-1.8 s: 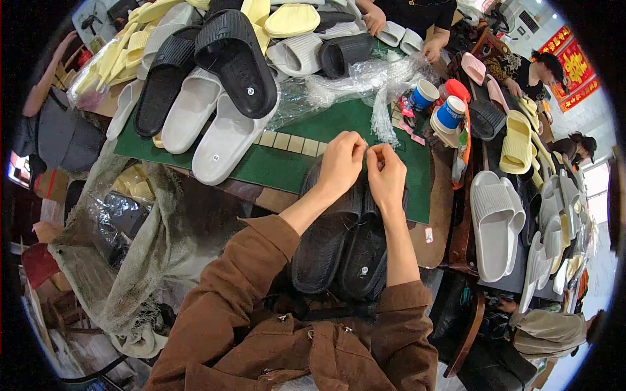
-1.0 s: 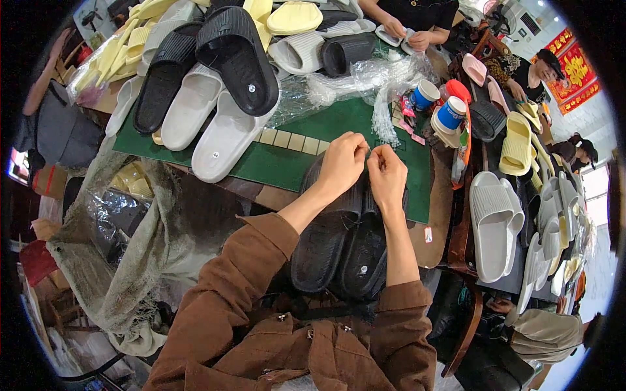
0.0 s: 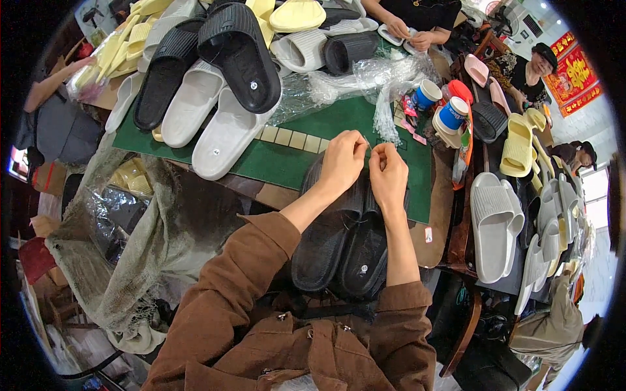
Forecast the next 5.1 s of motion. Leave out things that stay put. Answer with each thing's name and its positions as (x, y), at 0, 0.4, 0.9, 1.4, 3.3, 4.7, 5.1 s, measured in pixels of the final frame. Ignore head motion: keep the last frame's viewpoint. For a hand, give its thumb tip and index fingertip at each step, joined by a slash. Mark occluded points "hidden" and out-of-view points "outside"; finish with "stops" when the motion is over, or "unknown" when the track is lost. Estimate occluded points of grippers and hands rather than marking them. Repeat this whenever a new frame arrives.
right hand: (377, 152)/(379, 153) (376, 152)/(379, 154) (373, 156)/(375, 155) (374, 155)/(376, 156) (375, 165)/(379, 160) (390, 144)/(388, 136) (382, 140)/(380, 134)

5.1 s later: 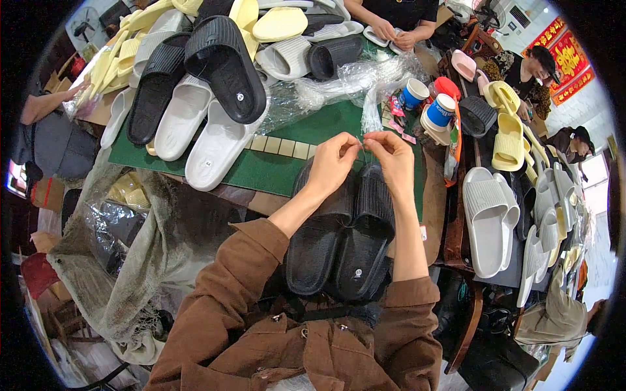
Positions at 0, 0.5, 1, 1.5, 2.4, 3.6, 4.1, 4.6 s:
thin clear plastic loop fastener: (364, 151) (365, 150) (359, 148) (360, 150) (351, 148) (356, 150) (361, 152) (363, 154)
right hand: (368, 142)/(367, 137) (369, 147)/(367, 142) (366, 150)/(365, 148) (371, 151)/(369, 148) (359, 156)/(360, 156) (362, 159)/(361, 162) (365, 159)/(366, 164) (366, 159)/(366, 165)

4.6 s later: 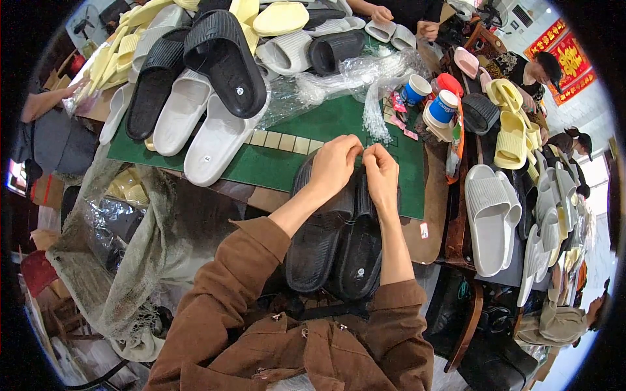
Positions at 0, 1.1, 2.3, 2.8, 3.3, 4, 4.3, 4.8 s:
thin clear plastic loop fastener: (364, 150) (365, 148) (367, 151) (374, 150) (378, 156) stops
left hand: (357, 149)/(357, 150) (358, 147)/(358, 147) (361, 158)/(359, 158) (366, 166)/(367, 165) stops
right hand: (367, 154)/(368, 160) (368, 153)/(369, 159) (369, 152)/(367, 154) (375, 146)/(371, 149) (388, 138)/(384, 140) stops

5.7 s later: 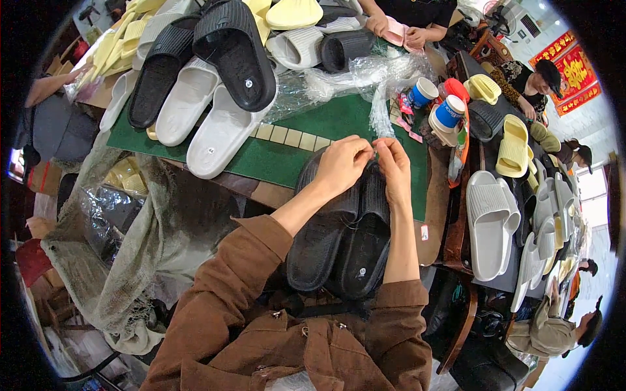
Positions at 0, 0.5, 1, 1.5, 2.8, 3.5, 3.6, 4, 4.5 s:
thin clear plastic loop fastener: (375, 151) (376, 153) (376, 153) (380, 154) (369, 147) (354, 156) (355, 155) (356, 154) (361, 152)
left hand: (368, 153)/(367, 154) (370, 155)/(370, 155) (369, 155)/(370, 155) (370, 157)/(370, 158) (364, 150)/(360, 150) (444, 342)/(480, 339) (450, 347)/(491, 350) outside/(496, 390) outside/(514, 382)
right hand: (380, 143)/(375, 145) (382, 145)/(382, 149) (381, 146)/(381, 151) (390, 142)/(387, 142) (373, 147)/(369, 143) (367, 149)/(366, 149) (368, 149)/(366, 149) (370, 148)/(368, 147) (375, 146)/(373, 146)

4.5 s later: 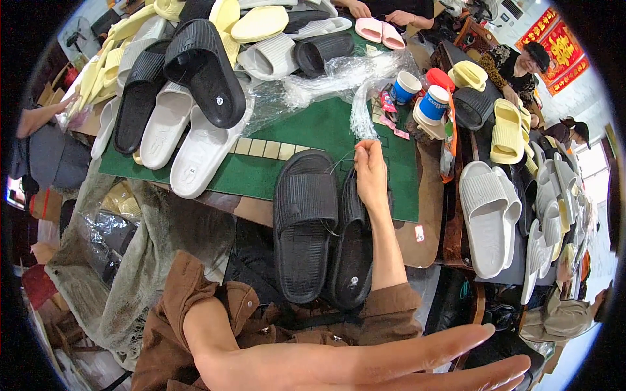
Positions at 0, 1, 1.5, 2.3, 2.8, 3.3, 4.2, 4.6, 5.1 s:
thin clear plastic loop fastener: (345, 156) (346, 157) (345, 156) (356, 156) (356, 157) (354, 154) (350, 151) (352, 155) (359, 155)
left hand: outside outside/(507, 384) outside (350, 158)/(347, 158) (350, 160)/(347, 159) (348, 159)/(345, 157) (346, 154)/(344, 153) (348, 158)/(343, 157) (348, 161)/(345, 161)

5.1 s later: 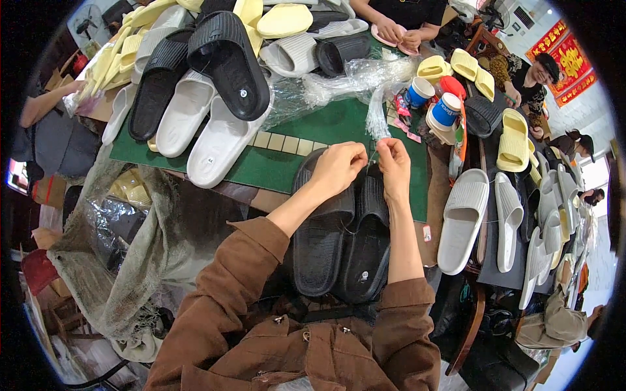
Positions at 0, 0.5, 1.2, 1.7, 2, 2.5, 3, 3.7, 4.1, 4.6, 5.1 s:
right hand: (377, 143)/(376, 144) (368, 151)/(367, 152) (367, 149)/(366, 153) (374, 145)/(371, 146) (373, 144)/(371, 146) (367, 148)/(365, 153) (366, 150)/(366, 156) (366, 150)/(364, 153) (365, 150)/(365, 152) (366, 148)/(363, 151) (374, 143)/(370, 146)

